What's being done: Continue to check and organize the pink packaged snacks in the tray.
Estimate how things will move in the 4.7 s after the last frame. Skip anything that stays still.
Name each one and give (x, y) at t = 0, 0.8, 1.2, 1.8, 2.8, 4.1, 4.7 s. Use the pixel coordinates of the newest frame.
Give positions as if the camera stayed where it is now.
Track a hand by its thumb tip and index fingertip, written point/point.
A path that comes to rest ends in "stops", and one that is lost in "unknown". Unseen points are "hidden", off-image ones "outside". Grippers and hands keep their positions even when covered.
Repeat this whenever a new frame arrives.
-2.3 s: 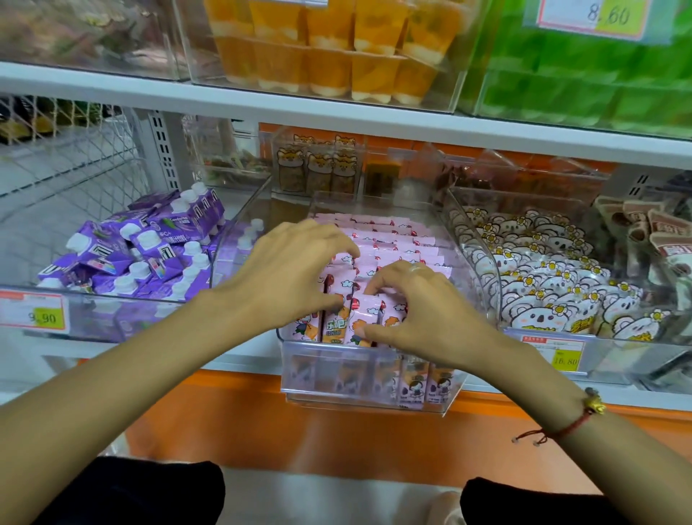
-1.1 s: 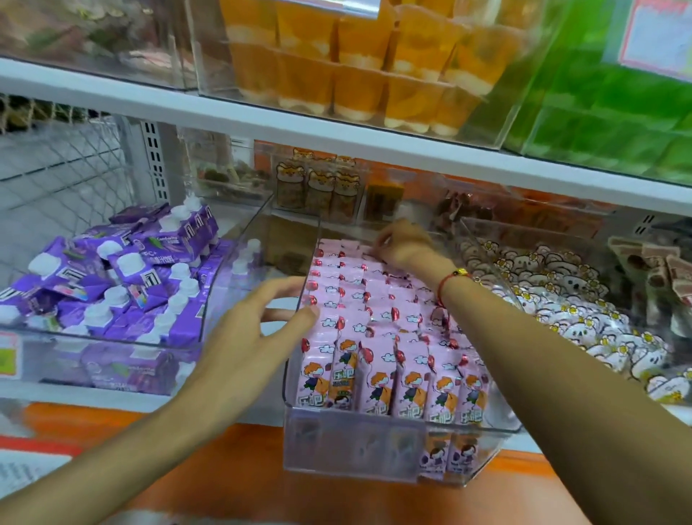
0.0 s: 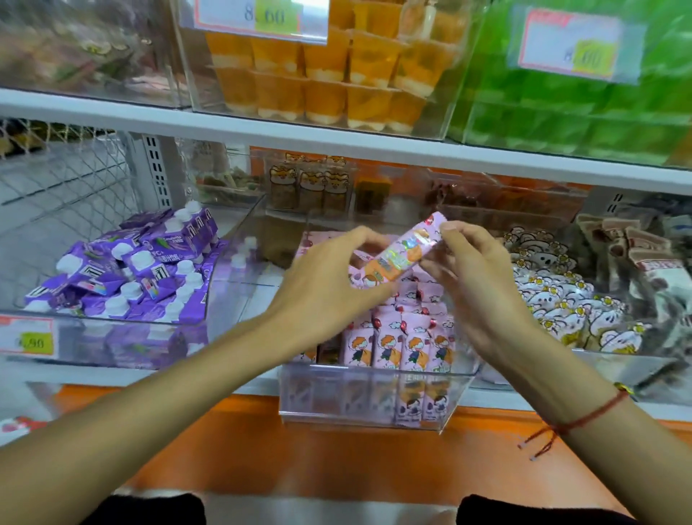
pink cartoon snack packet: (403, 251) (395, 257) (381, 256) (384, 254) (384, 245) (355, 222) hidden
left hand: (402, 287)/(395, 245) (381, 296)/(380, 241) (376, 284)/(382, 235) (382, 271)/(383, 242) (369, 257)/(369, 214) (358, 226)/(354, 203) (362, 243)/(357, 240)
right hand: (441, 228)/(434, 225) (397, 241)/(393, 251) (393, 246)/(383, 248) (393, 256)/(391, 237) (427, 230)/(410, 234) (352, 323)/(350, 282) (364, 329)/(358, 300)

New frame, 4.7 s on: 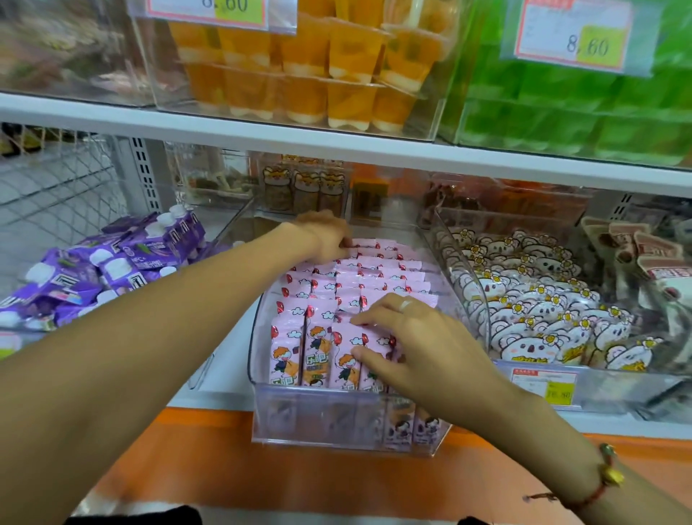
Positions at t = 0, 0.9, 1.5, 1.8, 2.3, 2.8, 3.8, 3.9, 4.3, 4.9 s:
pink cartoon snack packet: hidden (340, 260) (386, 274) (387, 270) (376, 262) (392, 290) (360, 249) (370, 253) (361, 237) (324, 213)
left hand: (354, 249)/(349, 245) (310, 213)/(315, 209) (395, 315)/(377, 263) (386, 297)/(372, 258) (379, 291)/(369, 252) (386, 282)/(399, 291) (362, 258)/(324, 199) (357, 265)/(338, 197) (338, 240)/(331, 207) (325, 219)/(313, 190)
right hand: (348, 345)/(345, 312) (378, 272)/(379, 266) (385, 267)/(383, 264) (390, 262)/(385, 251) (373, 278)/(383, 242) (394, 259)/(388, 259) (379, 279)/(380, 250) (389, 271)/(391, 249) (403, 258)/(421, 233) (341, 347)/(340, 310)

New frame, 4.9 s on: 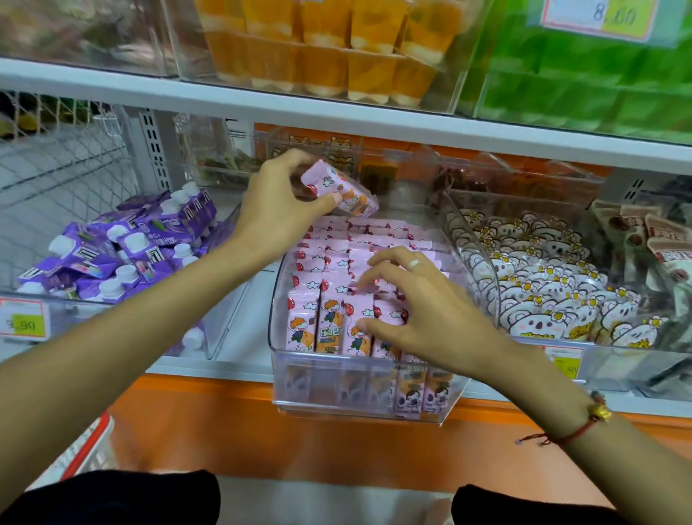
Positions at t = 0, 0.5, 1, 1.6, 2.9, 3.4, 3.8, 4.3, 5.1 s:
pink cartoon snack packet: (339, 189) (354, 210) hidden hidden hidden hidden hidden hidden hidden
pink cartoon snack packet: hidden hidden hidden (353, 203) (393, 244) (392, 242) (393, 261) (381, 249) (379, 233)
left hand: (340, 196)/(328, 167) (359, 212)/(359, 188) (366, 226)/(360, 227) (354, 170)/(356, 170) (389, 266)/(384, 227) (386, 255)/(390, 221) (385, 257)/(399, 260) (372, 277)/(378, 231) (373, 234)/(354, 204)
right hand: (356, 319)/(354, 285) (354, 318)/(346, 274) (354, 313)/(346, 272) (354, 312)/(347, 271) (405, 234)/(392, 224) (404, 237)/(403, 216) (401, 242)/(404, 231) (390, 270)/(396, 229) (391, 256)/(396, 223)

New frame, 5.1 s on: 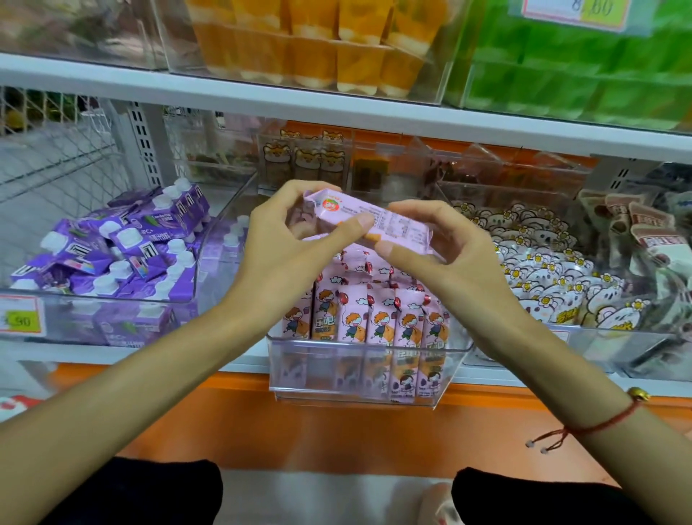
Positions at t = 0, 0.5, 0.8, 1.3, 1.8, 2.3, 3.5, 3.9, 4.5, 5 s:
pink cartoon snack packet: (370, 222) (340, 186) (346, 198) (348, 211) hidden hidden hidden hidden hidden hidden
pink cartoon snack packet: hidden hidden hidden hidden hidden (353, 227) (404, 226) (392, 224) (381, 232) (391, 226)
left hand: (364, 223)/(345, 194) (335, 197)/(324, 163) (352, 206)/(339, 179) (352, 209)/(349, 190) (360, 230)/(360, 225) (359, 206)/(357, 207) (384, 266)/(389, 223) (385, 243)/(378, 209) (385, 232)/(389, 220) (382, 253)/(386, 218)
right hand: (382, 244)/(386, 212) (381, 256)/(401, 206) (356, 302)/(353, 263) (355, 307)/(349, 267) (357, 303)/(349, 266) (338, 291)/(343, 260) (382, 232)/(376, 229) (400, 218)/(387, 211) (394, 224)/(388, 220) (394, 225)/(395, 191)

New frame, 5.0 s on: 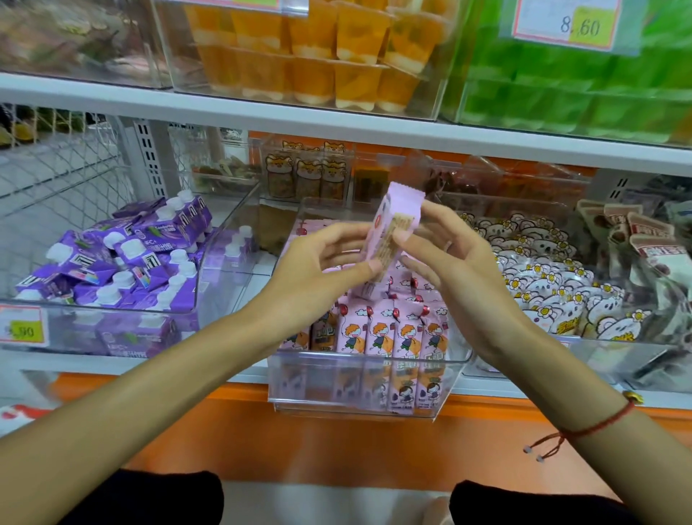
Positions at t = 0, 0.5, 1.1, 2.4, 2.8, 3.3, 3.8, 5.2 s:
pink cartoon snack packet: (389, 238) (381, 238) (383, 234) (353, 233) hidden hidden hidden hidden
pink cartoon snack packet: hidden hidden hidden hidden hidden (353, 252) (331, 210) (373, 248)
left hand: (381, 264)/(384, 230) (377, 267)/(380, 223) (367, 248)/(362, 198) (360, 239)/(359, 211) (355, 245)/(337, 257) (356, 242)/(355, 240) (316, 171)/(318, 165) (374, 271)/(374, 228)
right hand: (392, 237)/(393, 203) (378, 262)/(386, 200) (405, 238)/(397, 225) (352, 310)/(355, 265) (353, 310)/(350, 275) (339, 305)/(350, 272) (342, 305)/(350, 272) (386, 237)/(389, 230)

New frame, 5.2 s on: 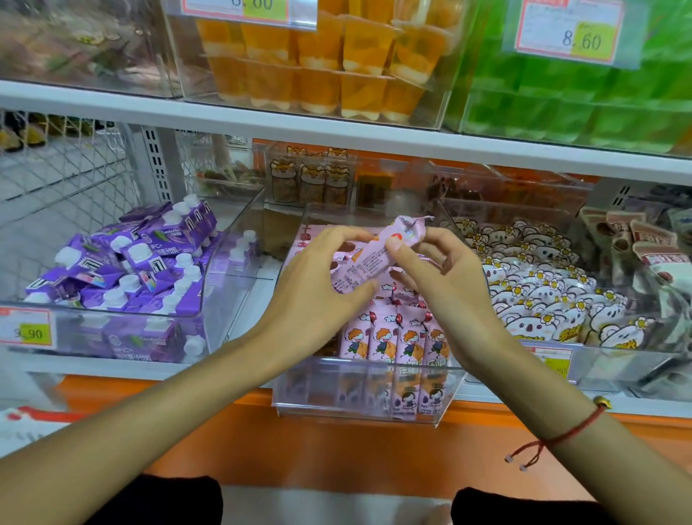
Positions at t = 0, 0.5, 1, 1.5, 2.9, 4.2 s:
pink cartoon snack packet: (376, 254) (385, 255) (372, 251) (362, 222) (337, 236) (361, 278)
left hand: (378, 277)/(378, 235) (390, 257)/(384, 249) (373, 276)/(373, 237) (371, 232)/(350, 208) (342, 238)/(349, 210) (368, 267)/(366, 265)
right hand: (389, 244)/(393, 237) (388, 242)/(385, 239) (376, 271)/(378, 234) (380, 258)/(387, 218) (355, 300)/(358, 271) (353, 311)/(351, 284)

